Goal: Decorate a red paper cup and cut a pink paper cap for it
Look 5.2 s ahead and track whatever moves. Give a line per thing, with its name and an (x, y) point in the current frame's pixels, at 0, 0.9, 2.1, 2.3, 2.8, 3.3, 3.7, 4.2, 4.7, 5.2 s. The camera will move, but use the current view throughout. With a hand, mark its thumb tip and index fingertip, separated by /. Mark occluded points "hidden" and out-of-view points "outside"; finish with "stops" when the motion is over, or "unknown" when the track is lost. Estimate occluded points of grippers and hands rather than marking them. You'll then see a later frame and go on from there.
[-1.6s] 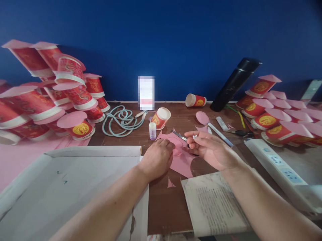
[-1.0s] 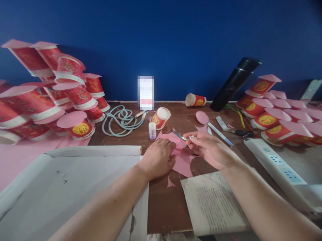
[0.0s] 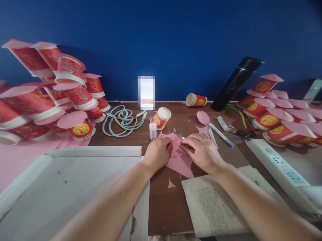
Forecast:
round pink paper cap: (175, 144) (173, 143) (173, 144) (173, 144) (173, 144) (175, 141) (174, 143) (174, 141) (178, 138) (177, 135)
left hand: (170, 145)/(171, 149) (170, 143)/(169, 149) (171, 145)/(172, 149) (171, 145)/(172, 149) (171, 144)/(170, 149) (170, 141)/(169, 146) (170, 144)/(171, 148) (170, 142)/(171, 144) (172, 142)/(174, 142) (173, 142)/(176, 143)
right hand: (182, 145)/(182, 146) (182, 145)/(179, 152) (181, 152)/(180, 149) (178, 151)/(178, 148) (184, 149)/(182, 146) (184, 146)/(182, 145) (183, 149)/(180, 149) (180, 146)/(179, 144) (172, 148)/(168, 147) (176, 148)/(171, 147)

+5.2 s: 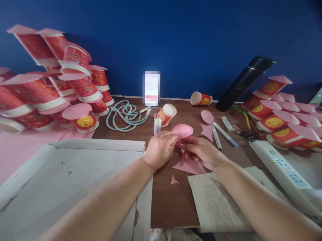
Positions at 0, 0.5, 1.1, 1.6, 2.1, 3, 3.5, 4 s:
round pink paper cap: (182, 132) (184, 132) (189, 134) (187, 133) (184, 133) (188, 135) (188, 133) (189, 132)
left hand: (178, 139)/(180, 140) (180, 140)/(181, 140) (181, 140)/(185, 137) (178, 138)/(183, 135) (178, 137)/(180, 136) (178, 139)/(182, 131) (181, 137)/(178, 143) (181, 138)/(179, 142)
right hand: (180, 145)/(175, 143) (180, 145)/(177, 144) (181, 144)/(180, 146) (180, 143)/(180, 142) (186, 145)/(178, 140) (185, 140)/(185, 142) (186, 138)/(186, 141) (184, 137)/(188, 144)

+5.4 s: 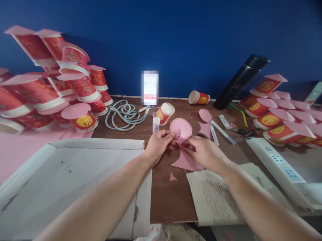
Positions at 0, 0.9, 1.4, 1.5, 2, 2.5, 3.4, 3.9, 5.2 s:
right hand: (184, 147)/(183, 147) (179, 141)/(178, 144) (183, 140)/(175, 136) (183, 140)/(175, 136) (185, 141)/(176, 134) (184, 132)/(180, 139) (185, 132)/(186, 137) (181, 134)/(184, 139) (182, 133)/(185, 141)

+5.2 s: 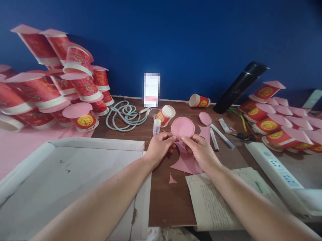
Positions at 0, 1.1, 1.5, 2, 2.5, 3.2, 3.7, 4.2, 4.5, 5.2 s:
round pink paper cap: (183, 128) (182, 128) (186, 131) (183, 129) (185, 129) (183, 131) (189, 138) (188, 141) (187, 139) (185, 135)
left hand: (176, 136)/(176, 138) (180, 136)/(174, 140) (183, 140)/(178, 143) (179, 138)/(176, 142) (181, 139)/(178, 143) (172, 134)/(173, 133) (170, 132)/(173, 130) (184, 138)/(178, 142) (182, 135)/(179, 140) (185, 140)/(183, 138)
right hand: (182, 136)/(185, 144) (180, 136)/(179, 141) (182, 136)/(182, 141) (183, 135)/(185, 144) (181, 136)/(183, 144) (193, 135)/(182, 131) (192, 135)/(191, 122) (191, 137)/(187, 125) (191, 135)/(186, 126) (193, 133)/(187, 125)

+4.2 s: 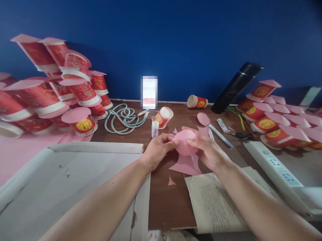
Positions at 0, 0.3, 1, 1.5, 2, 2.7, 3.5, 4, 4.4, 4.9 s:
round pink paper cap: (186, 143) (185, 140) (184, 136) (181, 141) (188, 131) (184, 135) stops
purple and white glue stick: (155, 129) (155, 129) (155, 129) (155, 129) (155, 129) (155, 129) (155, 130) (150, 126) (144, 126) (142, 125)
white pen with blue-grey end: (220, 135) (220, 135) (220, 135) (220, 135) (220, 135) (216, 129) (224, 124) (222, 123) (222, 123) (219, 126)
left hand: (181, 139)/(176, 143) (180, 137)/(177, 141) (182, 141)/(181, 139) (183, 141)/(186, 141) (180, 142)/(175, 134) (149, 124)/(142, 113) (161, 131)/(150, 119) (155, 128)/(147, 118) (149, 125)/(139, 114) (148, 124)/(139, 114)
right hand: (188, 138)/(184, 127) (189, 136)/(184, 127) (191, 134)/(185, 126) (188, 135)/(183, 129) (193, 130)/(191, 124) (219, 132)/(220, 125) (224, 128)/(221, 122) (221, 128)/(216, 125) (222, 127)/(215, 124) (220, 130)/(214, 125)

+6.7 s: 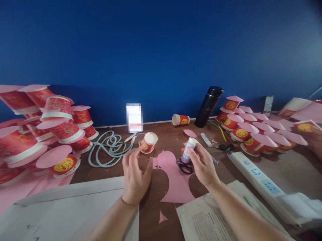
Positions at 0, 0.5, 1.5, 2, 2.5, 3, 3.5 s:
red paper cup: (148, 143) (148, 143) (159, 148) (162, 153) (160, 156) (150, 150) (150, 149)
purple and white glue stick: (189, 151) (179, 154) (190, 150) (189, 155) (182, 157) (163, 138) (169, 138)
left hand: (151, 160)/(143, 148) (158, 155)/(137, 137) (161, 156)/(155, 141) (163, 161)/(160, 146) (164, 161)/(157, 145) (157, 153)/(148, 142) (157, 152)/(148, 141)
right hand: (188, 149)/(185, 148) (179, 157)/(174, 151) (188, 152)/(189, 146) (186, 158)/(189, 150) (180, 162)/(182, 153) (157, 144)/(161, 136) (163, 143)/(166, 135)

